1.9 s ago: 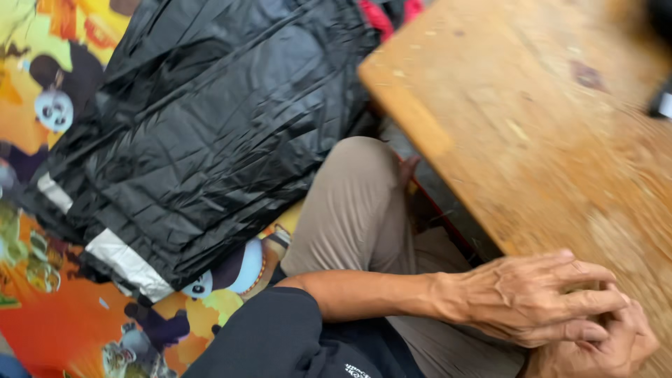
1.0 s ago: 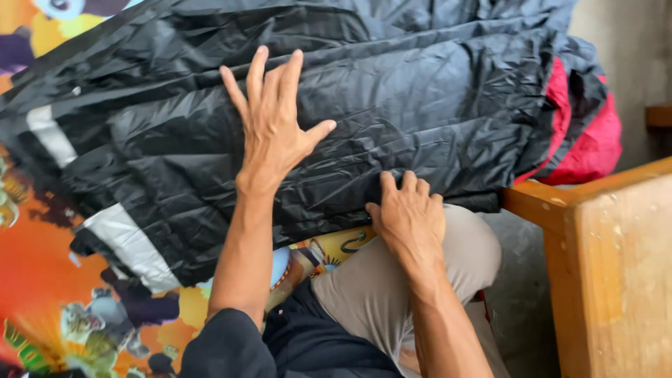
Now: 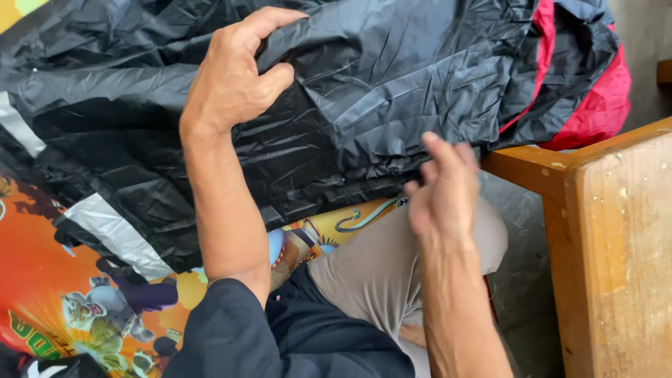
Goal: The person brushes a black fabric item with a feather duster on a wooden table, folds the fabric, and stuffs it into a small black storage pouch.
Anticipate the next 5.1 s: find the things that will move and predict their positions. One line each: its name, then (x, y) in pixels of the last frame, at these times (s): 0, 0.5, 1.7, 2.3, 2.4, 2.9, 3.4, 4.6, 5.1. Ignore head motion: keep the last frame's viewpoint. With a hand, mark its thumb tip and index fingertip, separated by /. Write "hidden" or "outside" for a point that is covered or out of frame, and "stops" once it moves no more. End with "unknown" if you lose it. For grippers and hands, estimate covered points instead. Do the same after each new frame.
black rain pants with red trim: (315, 116) (322, 111) (320, 124) (470, 146) (523, 169) outside outside hidden outside
left hand: (281, 72)/(306, 26) (291, 110)/(333, 50) (368, 272)/(372, 275) (270, 173)/(290, 161) (319, 166)/(323, 161) outside outside unknown
right hand: (430, 145)/(458, 147) (355, 162)/(354, 171) (370, 140)/(371, 140) (497, 272)/(468, 249) (547, 323)/(492, 270) outside outside outside outside

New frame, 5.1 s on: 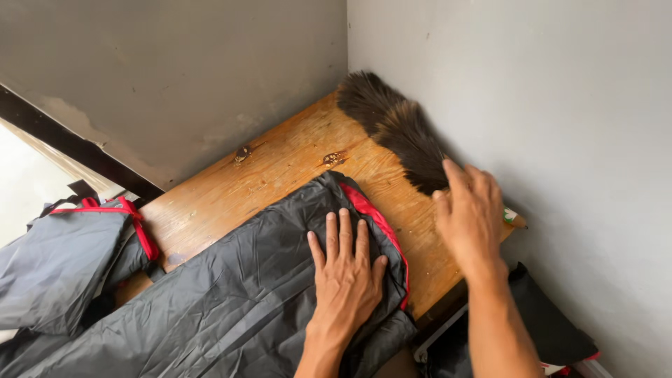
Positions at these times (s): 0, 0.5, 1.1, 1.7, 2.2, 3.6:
brown feather duster: (410, 142) (400, 146) (303, 243) (198, 361) (344, 262) (296, 264)
left hand: (387, 265)/(364, 225) (382, 264)/(360, 227) (251, 267)/(253, 236) (197, 376)/(195, 356) (196, 358)/(167, 332) (197, 355)/(169, 329)
right hand: (439, 199)/(448, 168) (437, 196)/(439, 175) (361, 291)/(340, 261) outside (377, 325)/(362, 288) (356, 361)/(336, 309)

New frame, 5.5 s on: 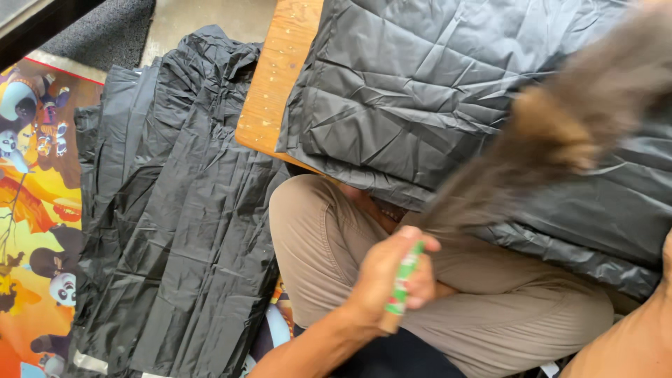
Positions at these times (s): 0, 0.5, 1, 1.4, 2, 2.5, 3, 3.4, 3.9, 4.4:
black rain pants with red trim: (567, 136) (567, 136) (567, 136) (567, 136) (629, 158) (648, 227) (566, 192) (544, 124) (560, 134) (560, 134)
brown feather duster: (520, 152) (217, 92) (437, 94) (549, 45) (562, 106) (627, 153) outside outside outside (575, 96)
left hand: (414, 237)/(433, 255) (237, 215)/(268, 216) (378, 202)/(398, 211) (452, 182)/(425, 175) (438, 224)/(430, 214) (423, 215)/(421, 230) (375, 106)/(375, 27) (447, 6)/outside (551, 224)/(537, 220) (500, 157)/(517, 112)

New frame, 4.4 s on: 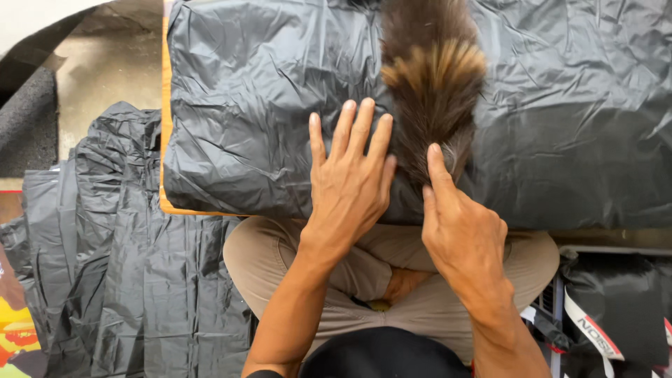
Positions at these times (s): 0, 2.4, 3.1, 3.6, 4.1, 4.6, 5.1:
brown feather duster: (433, 94) outside (491, 110) (197, 144) (434, 160) (100, 182) (193, 159)
left hand: (391, 164)/(389, 124) (409, 139)/(391, 90) (463, 261)/(456, 203) (182, 267)/(188, 271) (339, 272)/(346, 253) (177, 320)/(185, 304) (199, 276)/(204, 270)
right hand: (429, 201)/(436, 154) outside (515, 147)/(519, 120) unknown

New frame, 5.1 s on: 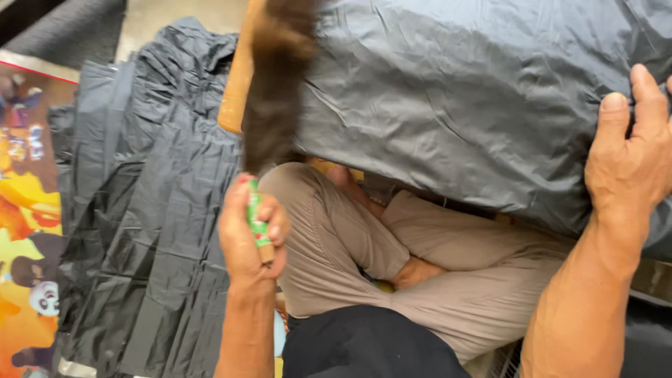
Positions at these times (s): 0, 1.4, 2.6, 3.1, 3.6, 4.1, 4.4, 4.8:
black rain pants with red trim: (504, 94) (504, 94) (522, 109) (490, 141) (505, 152) (510, 122) (468, 160) (492, 126)
brown feather duster: (276, 79) (653, 118) outside stops
left hand: (250, 195)/(255, 192) outside (478, 76)/outside (432, 85)/outside (389, 81)/(411, 64) (374, 137)/(362, 113) (318, 186)/(358, 162) (348, 111)/(359, 92)
right hand: (617, 104)/(640, 76) outside outside (632, 136)/(661, 70) outside outside (607, 300)/(584, 265) (627, 167)/(635, 103)

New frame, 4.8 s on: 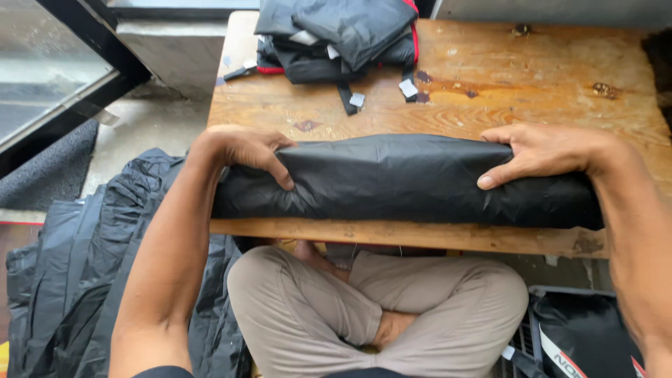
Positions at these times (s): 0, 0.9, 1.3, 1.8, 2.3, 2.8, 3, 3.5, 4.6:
black rain pants with red trim: (399, 181) (383, 179) (390, 185) (386, 180) (391, 183) (400, 184) (384, 185) (381, 176) (382, 201)
left hand: (289, 191)/(297, 176) (324, 152)/(342, 131) (327, 145)/(328, 142) (331, 137)/(320, 150) (333, 142)/(321, 143) (340, 148)/(328, 141) (325, 146)/(315, 130) (302, 165)/(290, 115) (298, 221)/(306, 225)
right hand: (484, 188)/(479, 148) (448, 159)/(442, 149) (456, 151)/(460, 140) (468, 145)/(486, 162) (495, 140)/(515, 167) (475, 197)/(475, 177) (467, 248)/(455, 181) (458, 248)/(454, 171) (488, 266)/(488, 261)

